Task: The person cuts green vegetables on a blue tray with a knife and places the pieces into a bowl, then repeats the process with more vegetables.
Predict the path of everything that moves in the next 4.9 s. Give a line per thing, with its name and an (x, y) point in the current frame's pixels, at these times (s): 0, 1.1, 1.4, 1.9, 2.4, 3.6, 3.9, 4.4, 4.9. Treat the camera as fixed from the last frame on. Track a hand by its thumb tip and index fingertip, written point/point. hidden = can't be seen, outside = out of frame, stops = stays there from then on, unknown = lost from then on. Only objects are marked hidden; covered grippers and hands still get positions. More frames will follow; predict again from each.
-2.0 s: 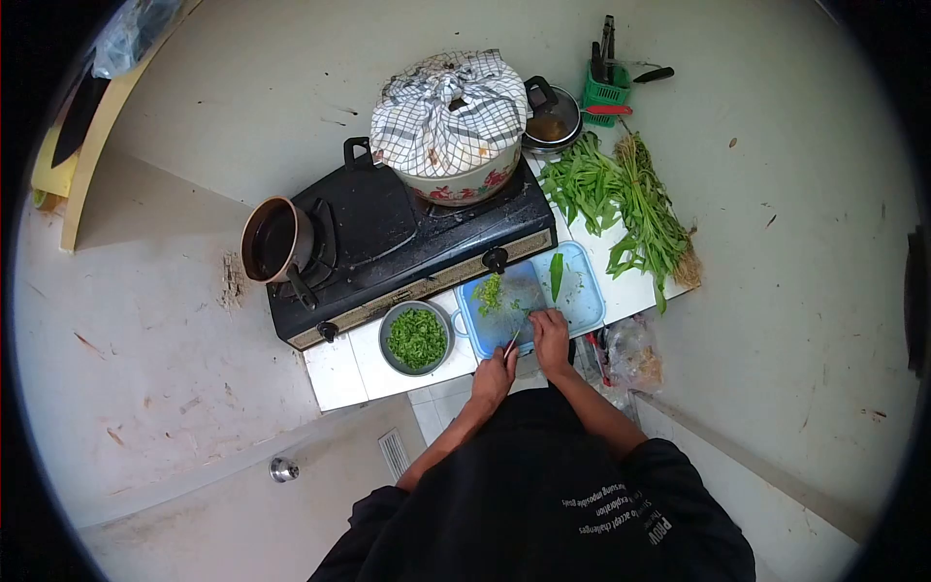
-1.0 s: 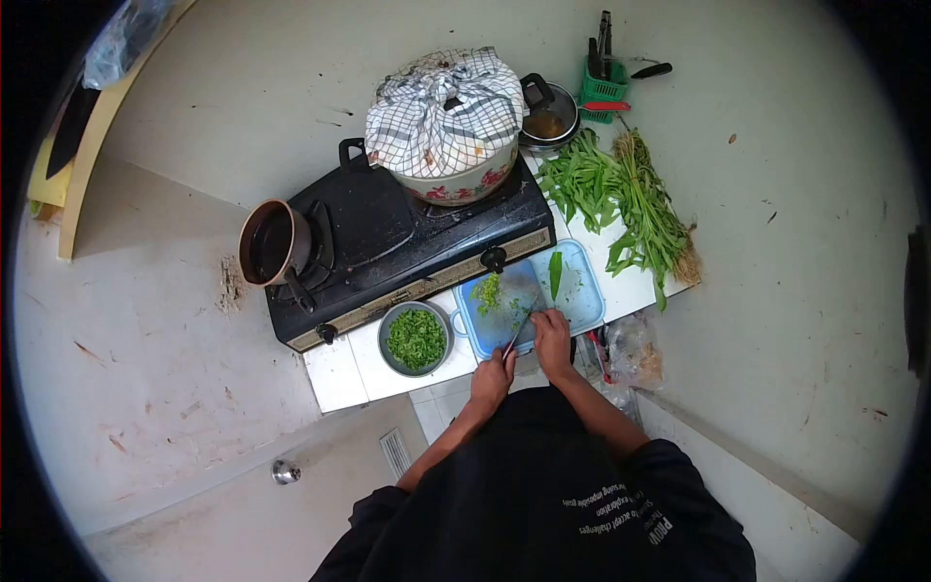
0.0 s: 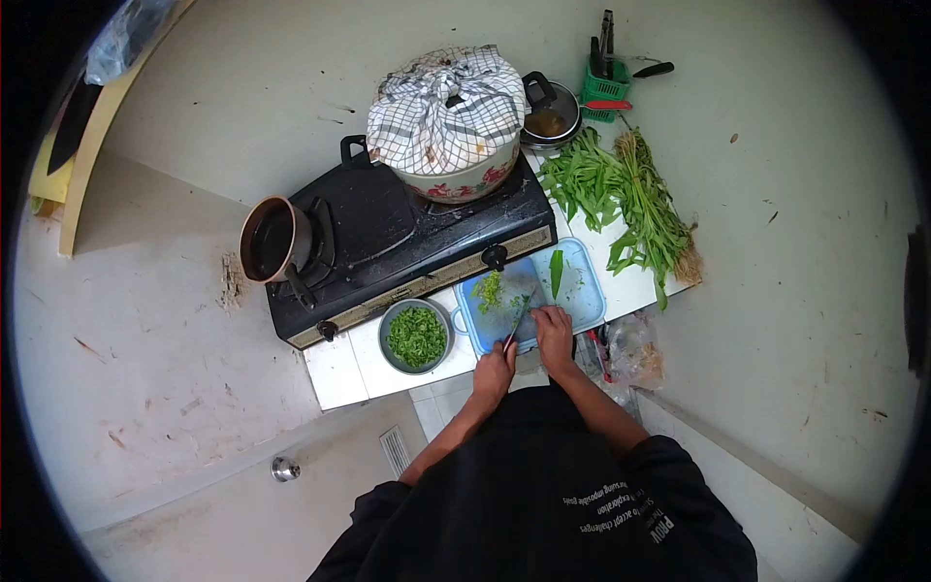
right hand: (539, 322)/(533, 313) (542, 320)/(537, 315) (541, 319)/(538, 314) (539, 328)/(537, 315) (538, 332)/(539, 316) stops

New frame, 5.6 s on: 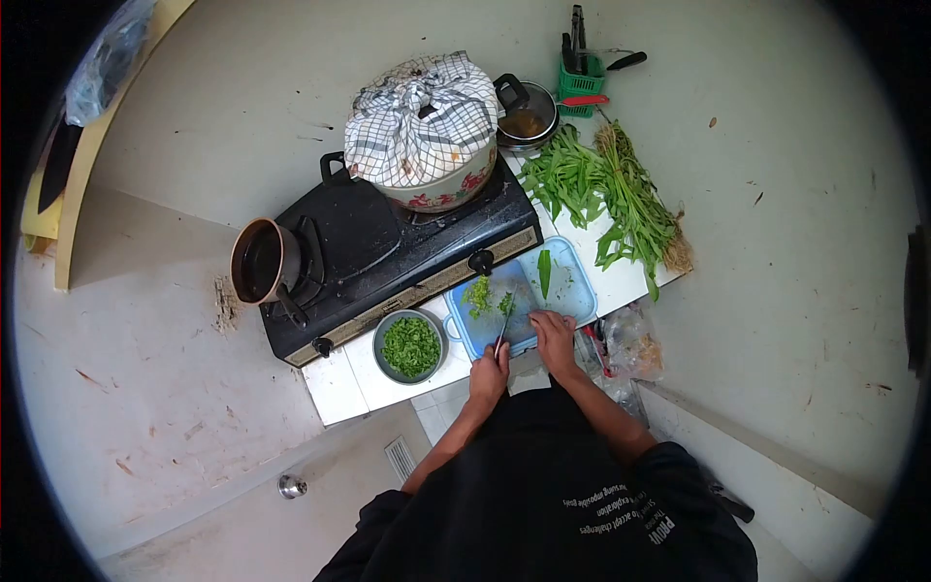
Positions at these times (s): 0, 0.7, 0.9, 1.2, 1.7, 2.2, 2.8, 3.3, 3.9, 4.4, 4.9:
kitchen knife: (503, 329) (488, 317) (501, 329) (489, 329) (479, 325) (495, 327) (498, 317) (499, 315) (496, 316) (489, 317) (483, 319)
small folded green leaf: (508, 304) (485, 294) hidden hidden hidden hidden hidden hidden hidden hidden hidden
long green leaf: (544, 271) (544, 271) (544, 280) (547, 277) (515, 297) (515, 303) (517, 302) (515, 299) (518, 304) (511, 305) (512, 313)
left hand: (507, 346)/(498, 353) (491, 337)/(481, 346) (501, 347)/(491, 354) (489, 350)/(478, 357) (479, 349)/(469, 359) (495, 346)/(483, 352) (497, 335)/(483, 341) (495, 334)/(481, 340) (495, 335)/(481, 341) (490, 334)/(478, 341) (485, 335)/(473, 345)
right hand: (535, 325)/(532, 316) (550, 267)/(538, 258) (555, 266)/(550, 263) (559, 277)/(558, 271) (531, 306)/(532, 301) (533, 315)/(527, 306) (536, 325)/(528, 311) (525, 316)/(526, 306) (521, 306)/(525, 301) (517, 307)/(516, 297) (520, 306)/(515, 304)

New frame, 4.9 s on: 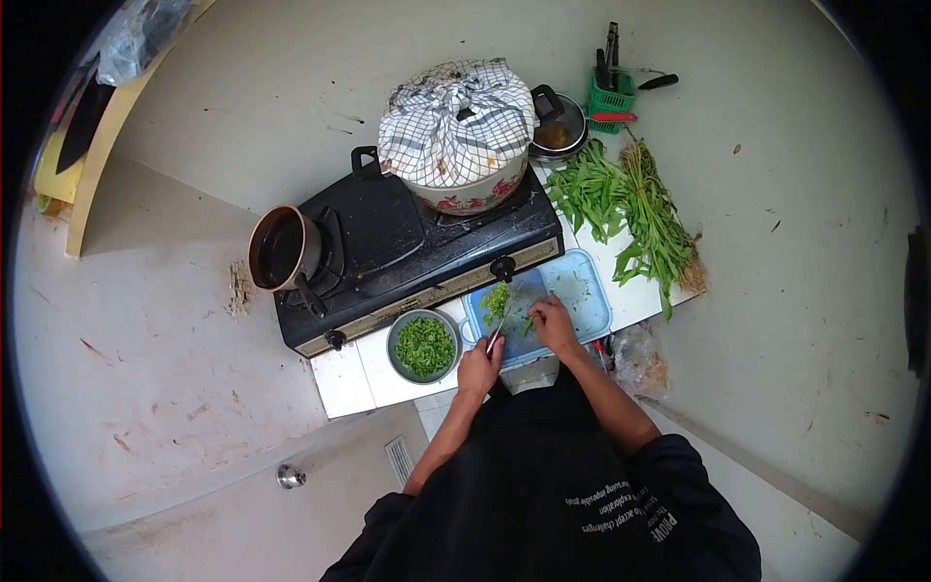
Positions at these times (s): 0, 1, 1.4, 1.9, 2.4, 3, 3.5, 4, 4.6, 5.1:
kitchen knife: (500, 324) (502, 322) (505, 325) (506, 326) (508, 325) (511, 327) (510, 329) (512, 333) (516, 336) (521, 335)
long green leaf: (529, 322) (528, 319) (539, 316) (534, 321) (541, 326) (550, 327) (552, 319) (546, 316) (541, 315) (537, 317)
left hand: (501, 341)/(488, 350) (501, 342)/(488, 352) (503, 346)/(490, 355) (504, 348)/(491, 356) (505, 348)/(492, 357) (508, 350)/(494, 358) (507, 351)/(495, 358) (509, 353)/(497, 360) (513, 356)/(500, 361) (516, 358)/(502, 362)
right hand: (537, 315)/(532, 312) (534, 312)/(531, 311) (542, 310)/(537, 301) (545, 330)/(531, 318) (540, 340)/(534, 332) (549, 331)/(547, 325) (552, 328)/(558, 314) (553, 322)/(545, 304) (549, 325)/(543, 314) (545, 324)/(542, 321)

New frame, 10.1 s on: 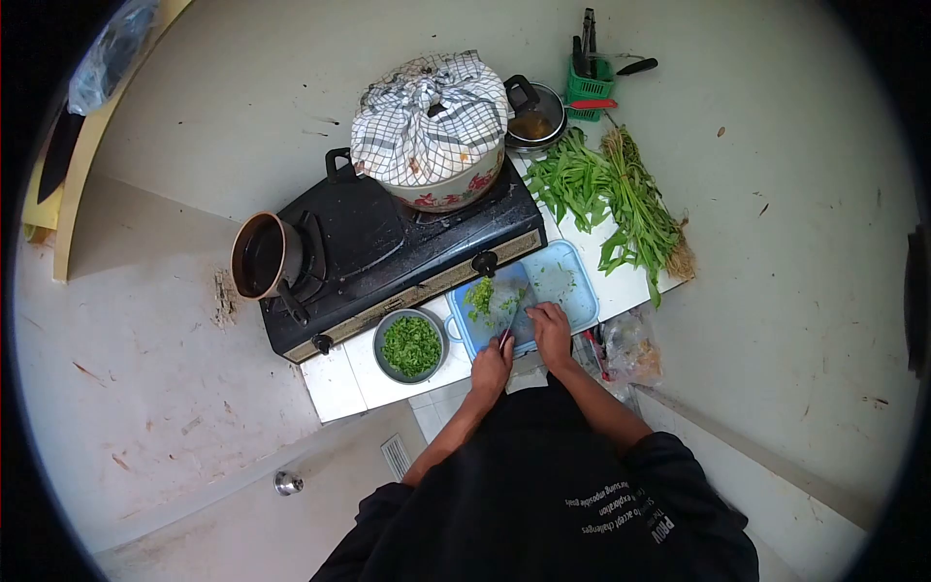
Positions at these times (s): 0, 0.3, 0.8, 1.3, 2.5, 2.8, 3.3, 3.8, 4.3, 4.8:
right hand: (538, 319)/(531, 311) (534, 312)/(530, 309) (530, 321)/(528, 311) (528, 325)/(528, 311) (528, 332)/(529, 311) stops

